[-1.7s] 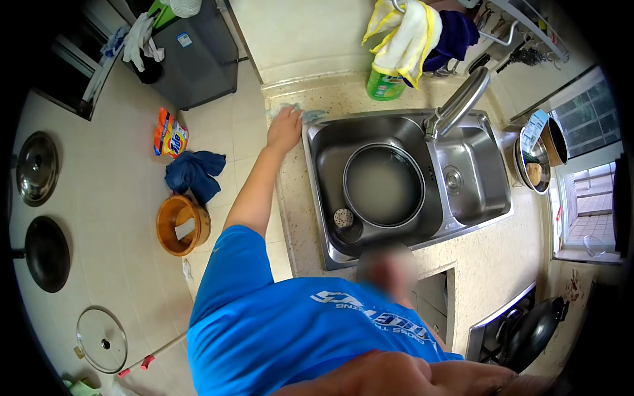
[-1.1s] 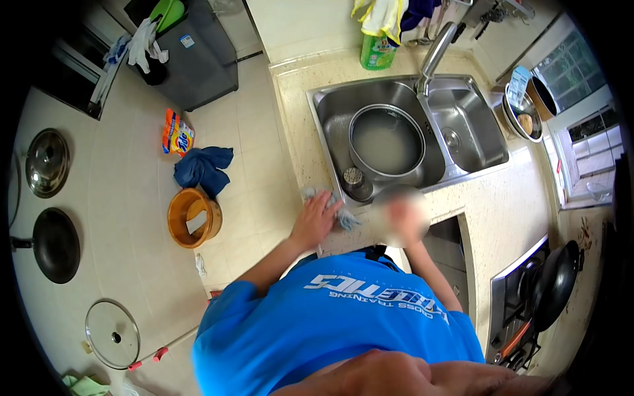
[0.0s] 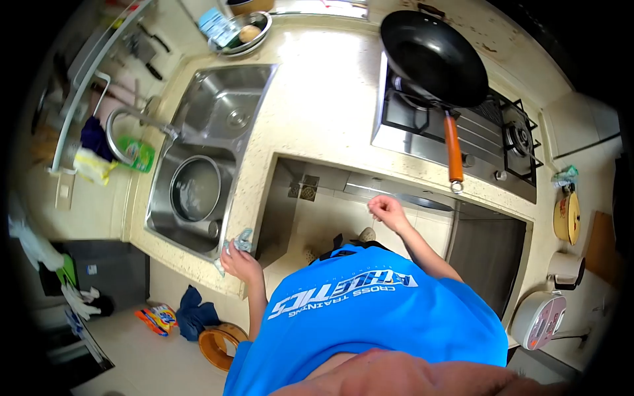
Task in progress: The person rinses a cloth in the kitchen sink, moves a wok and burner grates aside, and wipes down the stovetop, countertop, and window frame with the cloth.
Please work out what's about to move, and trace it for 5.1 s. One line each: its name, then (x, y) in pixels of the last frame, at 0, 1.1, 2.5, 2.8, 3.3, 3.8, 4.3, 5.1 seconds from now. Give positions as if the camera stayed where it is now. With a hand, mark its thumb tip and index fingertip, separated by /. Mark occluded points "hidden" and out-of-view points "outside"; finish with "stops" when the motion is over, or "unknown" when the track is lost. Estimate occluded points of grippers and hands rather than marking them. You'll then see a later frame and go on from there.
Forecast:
light blue cleaning cloth: (238, 247) (334, 75) hidden hidden hidden hidden hidden (343, 95)
black wok with wooden handle: (433, 59) (429, 48) (311, 27) (285, 51) (314, 42) (340, 35) (357, 41) (540, 115)
left hand: (240, 251)/(233, 239) (329, 78)/(330, 67) (288, 68)/(302, 55) (268, 80)/(280, 67) (266, 87)/(278, 75) (274, 84)/(286, 73) (291, 75)/(304, 64) (327, 87)/(337, 74)
right hand: (369, 205)/(369, 207) (450, 84)/(456, 98) (358, 60)/(370, 69) (355, 86)/(367, 92) (364, 82)/(381, 92) (391, 83)/(404, 98) (419, 112)/(424, 122) (543, 161)/(548, 172)

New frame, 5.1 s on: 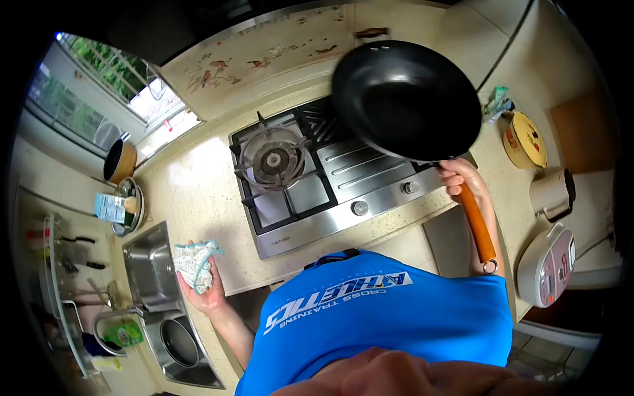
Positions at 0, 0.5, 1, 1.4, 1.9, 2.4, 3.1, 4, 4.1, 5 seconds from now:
light blue cleaning cloth: (196, 263) (209, 283) (216, 269) (226, 246) (215, 263) (197, 276) (175, 309) (218, 214) (244, 199) (243, 160)
black wok with wooden handle: (406, 101) (442, 101) (439, 98) stops
black burner grate with ring: (278, 168) (278, 168) (278, 168) (278, 168) (275, 167) (271, 164) (189, 232) (186, 238) stops
left hand: (179, 271)/(182, 248) (191, 290)/(194, 268) (194, 274)/(201, 255) (204, 247)/(215, 231) (197, 263)/(207, 247) (181, 278)/(189, 263) (164, 315)/(167, 300) (215, 223)/(210, 211) (241, 204)/(236, 195) (240, 162)/(233, 156)
right hand: (441, 160)/(454, 170) (467, 141)/(463, 148) (475, 135)/(462, 144) (382, 177)/(374, 183) (277, 172)/(281, 188) (264, 162)/(270, 179) (179, 237)/(188, 245) (287, 208)/(286, 212) (313, 200)/(315, 204) (315, 211)/(318, 210)

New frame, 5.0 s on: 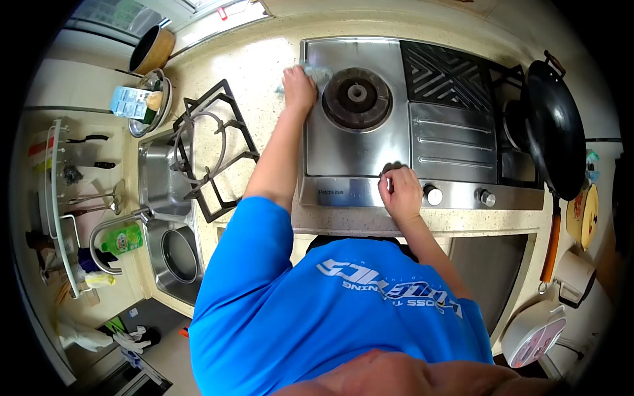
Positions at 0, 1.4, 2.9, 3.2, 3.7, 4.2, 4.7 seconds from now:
light blue cleaning cloth: (313, 76) (309, 109) (314, 134) (308, 56) (310, 105) (311, 116) (312, 48)
left hand: (308, 78)/(302, 68) (308, 121)/(304, 108) (307, 145)/(303, 135) (309, 61)/(303, 51) (307, 118)/(303, 105) (308, 124)/(303, 112) (309, 53)/(303, 43)

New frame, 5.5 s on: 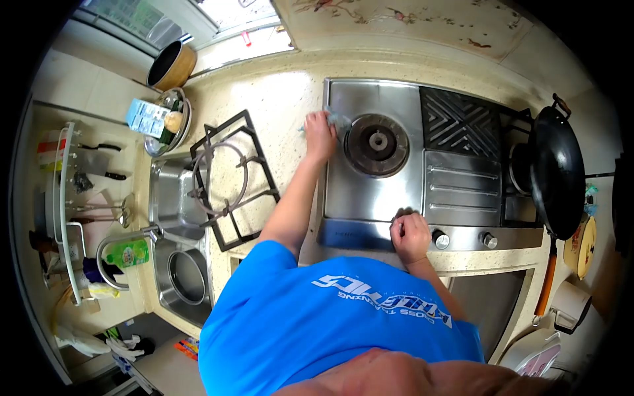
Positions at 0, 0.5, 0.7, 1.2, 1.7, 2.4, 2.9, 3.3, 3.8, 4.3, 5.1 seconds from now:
light blue cleaning cloth: (334, 122) (335, 98) (329, 165) (360, 208) (397, 214) (417, 209) (407, 213) stops
left hand: (331, 125)/(327, 114) (331, 107)/(326, 96) (327, 181)/(325, 167) (363, 229)/(364, 213) (393, 238)/(397, 221) (418, 233)/(420, 214) (309, 234)/(310, 228) (307, 232)/(308, 234) (304, 231)/(303, 232) (286, 225)/(289, 221) (153, 16)/(135, 14)
right hand: (398, 221)/(401, 224) (399, 222)/(402, 224) (399, 222)/(402, 226) (403, 229)/(405, 229) (427, 256)/(429, 256) (429, 266)/(429, 267) (408, 260)/(410, 261) (394, 254)/(397, 255) (384, 245)/(387, 246) unknown

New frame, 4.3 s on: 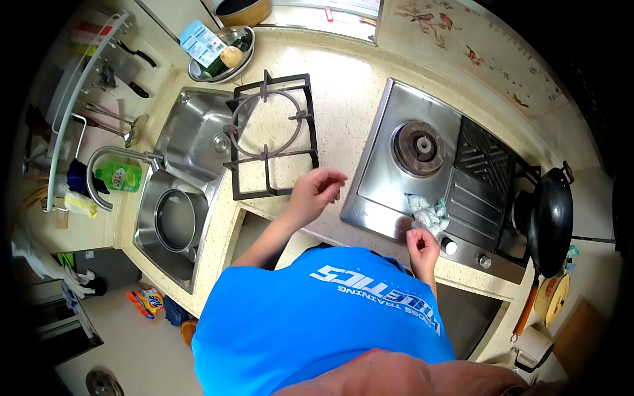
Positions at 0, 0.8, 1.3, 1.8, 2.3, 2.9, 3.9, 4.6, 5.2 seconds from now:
light blue cleaning cloth: (427, 214) (427, 214) (427, 214) (425, 210) (376, 175) (384, 198) (373, 193) (416, 206) (420, 209)
left hand: (338, 184)/(342, 181) outside outside (351, 214)/(351, 212) (316, 202)/(316, 202) stops

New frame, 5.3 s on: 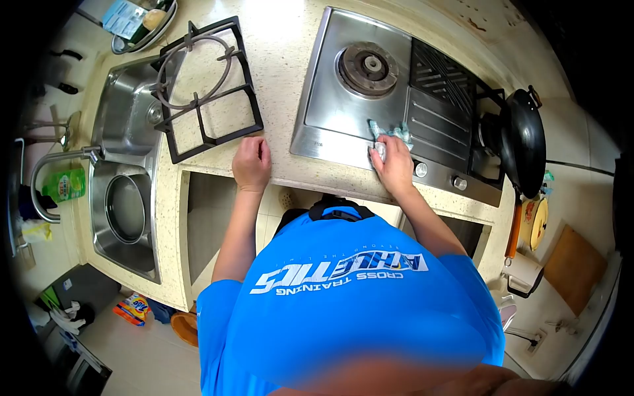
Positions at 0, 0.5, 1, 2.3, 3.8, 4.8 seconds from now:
light blue cleaning cloth: (389, 137) (329, 115) (379, 129) (442, 172) (405, 92) (405, 79)
right hand: (372, 150)/(381, 141) (299, 133)/(309, 119) (353, 135)/(364, 128) (438, 187)/(438, 177) (399, 109)/(399, 95) (402, 91)/(400, 86)

